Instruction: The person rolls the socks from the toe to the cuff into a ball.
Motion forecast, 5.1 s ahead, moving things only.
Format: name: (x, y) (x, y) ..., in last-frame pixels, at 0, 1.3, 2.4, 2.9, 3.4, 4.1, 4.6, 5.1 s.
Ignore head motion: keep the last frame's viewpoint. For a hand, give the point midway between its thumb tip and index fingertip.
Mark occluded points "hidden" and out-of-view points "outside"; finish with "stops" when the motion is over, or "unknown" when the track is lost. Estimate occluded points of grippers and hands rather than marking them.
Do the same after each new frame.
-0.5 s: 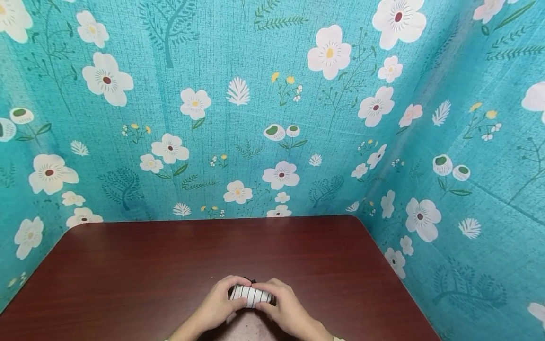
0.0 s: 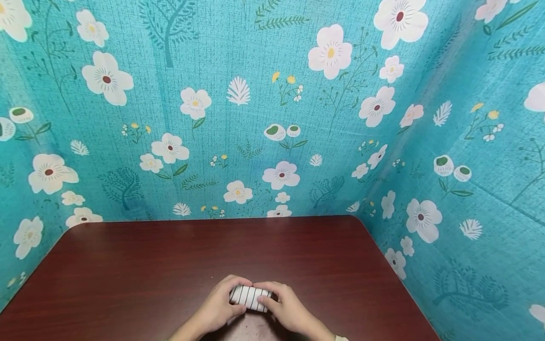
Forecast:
left hand: (253, 298) (255, 289) stops

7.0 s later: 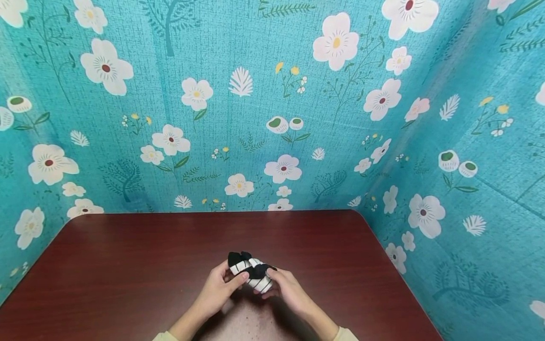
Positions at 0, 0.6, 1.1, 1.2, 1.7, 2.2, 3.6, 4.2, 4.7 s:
left hand: (252, 267) (256, 271) (257, 272) (257, 272) (261, 273) (258, 275) (252, 272) (248, 270) (246, 269)

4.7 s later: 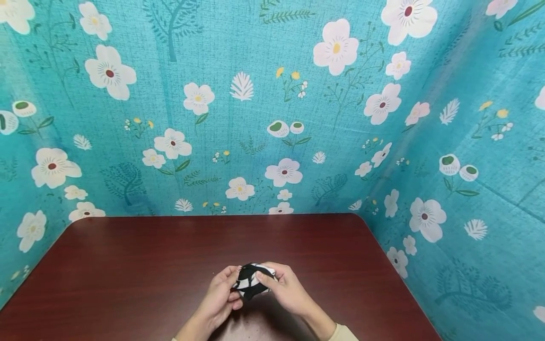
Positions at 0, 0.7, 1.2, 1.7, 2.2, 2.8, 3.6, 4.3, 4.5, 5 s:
black and white striped sock bundle: (254, 279) (251, 278) (255, 265) (259, 271) (258, 269) (258, 264) (262, 269) (248, 257) (248, 256) (251, 264)
left hand: (246, 272) (255, 278) (256, 273) (265, 277) (265, 278) (258, 277) (256, 282) (245, 266) (247, 265) (258, 276)
right hand: (258, 275) (257, 270) (260, 257) (264, 262) (267, 258) (274, 258) (281, 254) (277, 257) (276, 252) (273, 253)

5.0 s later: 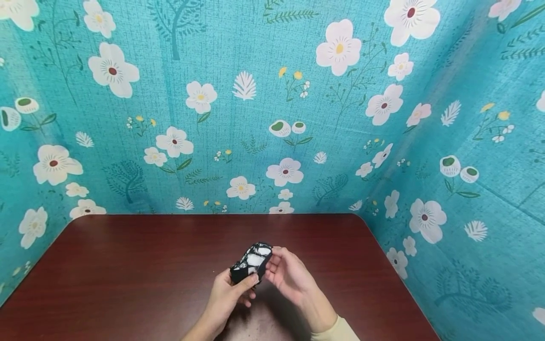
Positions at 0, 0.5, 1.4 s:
black and white striped sock bundle: (252, 263) (250, 258) (247, 277)
left hand: (259, 275) (261, 268) (248, 281)
right hand: (274, 253) (264, 252) (255, 269)

